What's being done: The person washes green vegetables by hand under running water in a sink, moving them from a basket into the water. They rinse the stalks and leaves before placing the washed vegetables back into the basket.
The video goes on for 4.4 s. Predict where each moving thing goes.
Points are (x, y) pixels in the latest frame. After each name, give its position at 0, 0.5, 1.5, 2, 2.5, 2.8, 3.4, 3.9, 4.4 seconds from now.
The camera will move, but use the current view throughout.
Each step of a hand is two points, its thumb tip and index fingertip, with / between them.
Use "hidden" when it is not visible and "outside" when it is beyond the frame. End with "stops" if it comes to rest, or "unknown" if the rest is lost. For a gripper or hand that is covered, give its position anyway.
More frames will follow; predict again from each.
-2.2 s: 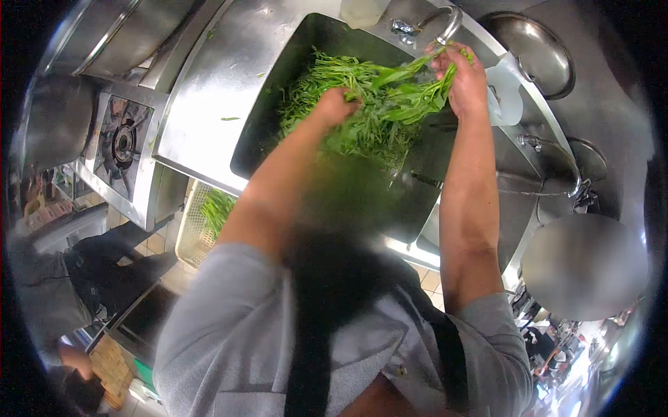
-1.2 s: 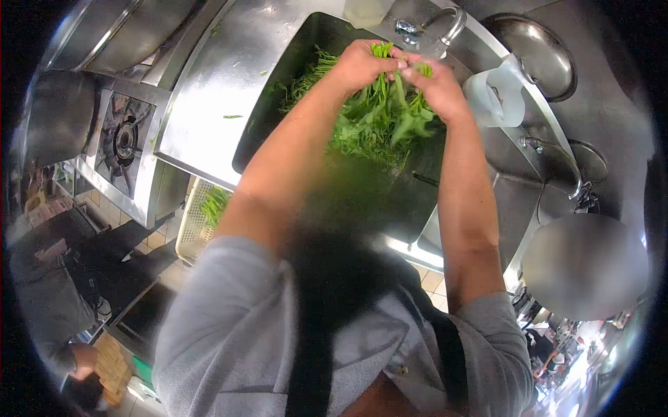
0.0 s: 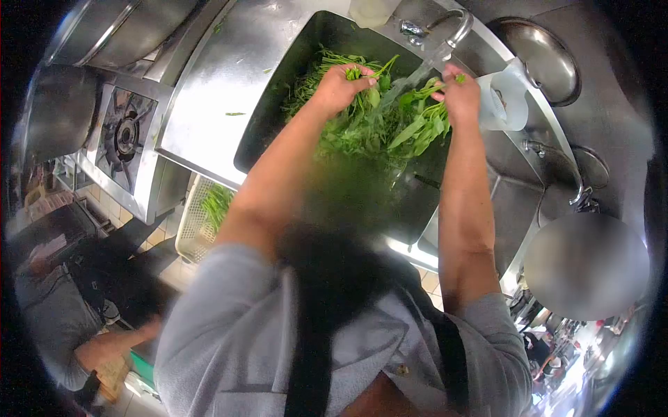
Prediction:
bunch of leafy green stalks: (409, 113) (391, 121) (384, 128) (378, 131) (387, 128) (416, 129) (413, 130) (403, 131) (395, 109)
left hand: (376, 81)/(372, 79) (381, 103)/(378, 96) (338, 148)/(337, 146) (327, 143)/(324, 140) (387, 84)/(388, 79) (422, 95)/(419, 83) (424, 101)/(423, 95) (401, 101)/(398, 97) (349, 78)/(350, 77)
right hand: (442, 69)/(445, 64) (415, 67)/(408, 66) (406, 69)/(400, 67) (375, 80)/(381, 78) (378, 135)/(384, 130) (407, 135)/(409, 132) (409, 135)/(426, 128) (423, 78)/(422, 76) (437, 59)/(434, 55)

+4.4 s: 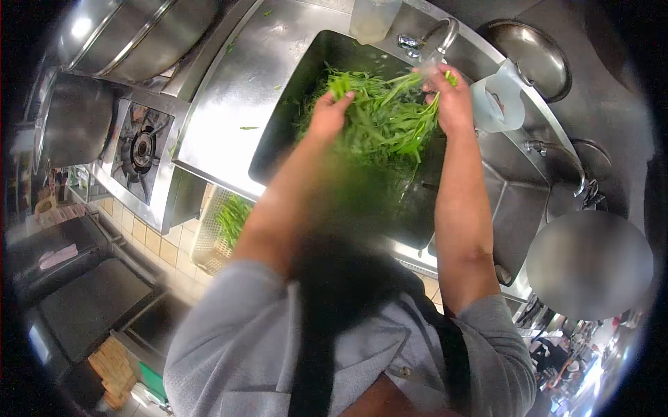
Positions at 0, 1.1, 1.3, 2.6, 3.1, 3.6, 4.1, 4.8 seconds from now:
bunch of leafy green stalks: (397, 117) (392, 121) (394, 124) (415, 115) (406, 125) (392, 138) (414, 117) (420, 117)
left hand: (353, 91)/(354, 90) (398, 80)/(396, 78) (403, 81)/(399, 80) (388, 125)/(390, 113) (396, 123)/(400, 107) (389, 112)/(379, 108) (376, 113)/(368, 112) (358, 115)/(350, 107)
right hand: (431, 67)/(428, 64) (402, 87)/(400, 87) (411, 84)/(406, 86) (464, 59)/(457, 56) (432, 59)/(427, 66) (382, 103)/(383, 101) (464, 69)/(460, 67) (473, 71)/(469, 68)

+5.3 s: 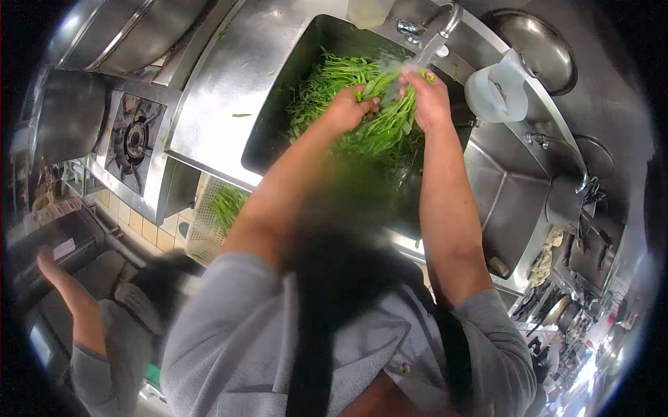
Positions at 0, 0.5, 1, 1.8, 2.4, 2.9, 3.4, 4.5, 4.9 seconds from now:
bunch of leafy green stalks: (390, 117) (397, 126) (399, 102) (436, 110) (405, 117) (420, 106) (414, 120) (431, 153) (330, 150)
left hand: (380, 99)/(376, 96) (370, 92)/(370, 89) (364, 103)/(360, 99) (370, 103)/(368, 98) (384, 105)/(384, 96) (401, 65)/(399, 63) (422, 68)/(418, 66) (417, 166)/(404, 114) (340, 174)/(319, 152)
right hand: (406, 68)/(404, 67) (408, 84)/(408, 80) (434, 53)/(426, 49) (473, 62)/(469, 64) (416, 65)/(414, 62) (428, 62)/(426, 57) (419, 77)/(417, 75) (453, 116)/(449, 111) (397, 105)/(367, 104)

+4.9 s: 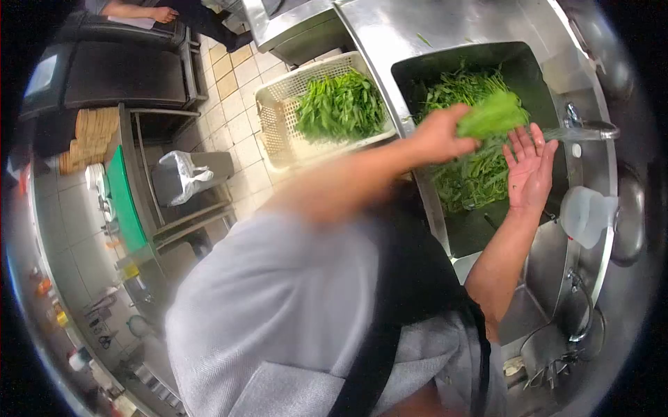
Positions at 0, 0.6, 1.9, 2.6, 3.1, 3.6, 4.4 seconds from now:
bunch of leafy green stalks: (482, 121) (329, 98) hidden hidden hidden hidden hidden
bunch of leafy green stalks: hidden hidden (488, 96) (498, 103) (516, 112) (537, 137) (542, 147)
left hand: (474, 143)/(470, 115) (351, 105)/(326, 92) (442, 50)/(447, 20) (442, 51)/(448, 20) (443, 52)/(448, 21) (446, 53)/(449, 21) (562, 145)/(557, 141)
right hand: (554, 141)/(530, 122) (510, 180)/(501, 179) (493, 91)/(504, 86) (506, 97)/(511, 93) (526, 104)/(529, 102) (550, 129)/(552, 123) (540, 157)/(557, 163)

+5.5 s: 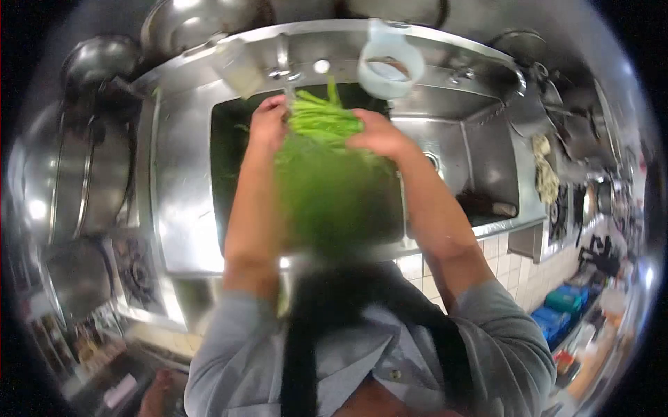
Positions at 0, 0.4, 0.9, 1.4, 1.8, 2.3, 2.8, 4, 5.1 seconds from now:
bunch of leafy green stalks: (329, 123) (329, 132) (318, 134) (297, 150) (285, 161) (282, 168) (228, 217) (220, 222) (269, 170)
left hand: (290, 100)/(288, 97) (311, 110)/(308, 103) (299, 108)/(316, 110) (299, 133)/(297, 129) (279, 147)/(280, 141) (273, 155)/(271, 144) (216, 208)/(212, 199) (201, 210)/(198, 204) (260, 167)/(255, 155)
right hand: (352, 139)/(351, 113) (344, 142)/(341, 122) (323, 150)/(327, 121) (295, 120)/(301, 113) (293, 95)/(292, 95) (281, 104)/(286, 107) (268, 65)/(274, 75) (278, 66)/(277, 66) (256, 127)/(267, 131)

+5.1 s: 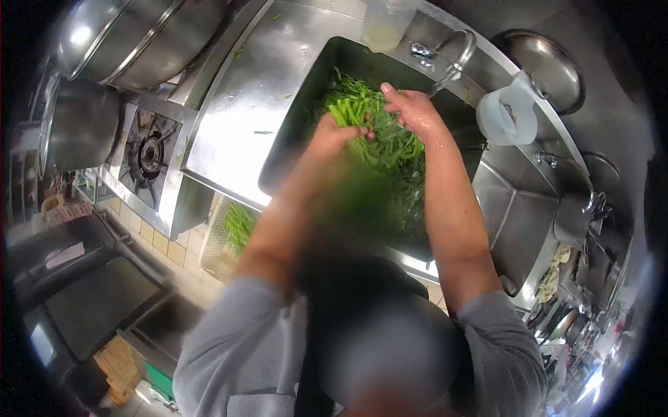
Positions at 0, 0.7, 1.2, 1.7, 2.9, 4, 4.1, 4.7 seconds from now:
bunch of leafy green stalks: (367, 133) (396, 137) (394, 132) (380, 135) (399, 110) (393, 132) stops
left hand: (365, 126)/(365, 111) (403, 126)/(407, 111) (403, 118)/(396, 103) (375, 110)/(370, 102) (414, 78)/(409, 73) (397, 105)/(405, 89) stops
right hand: (382, 87)/(384, 96) (410, 104)/(405, 108) (416, 82)/(420, 83) (442, 74)/(435, 75) (414, 91)/(418, 84) (414, 108)/(415, 95) (409, 109)/(409, 96) (404, 121)/(405, 106)

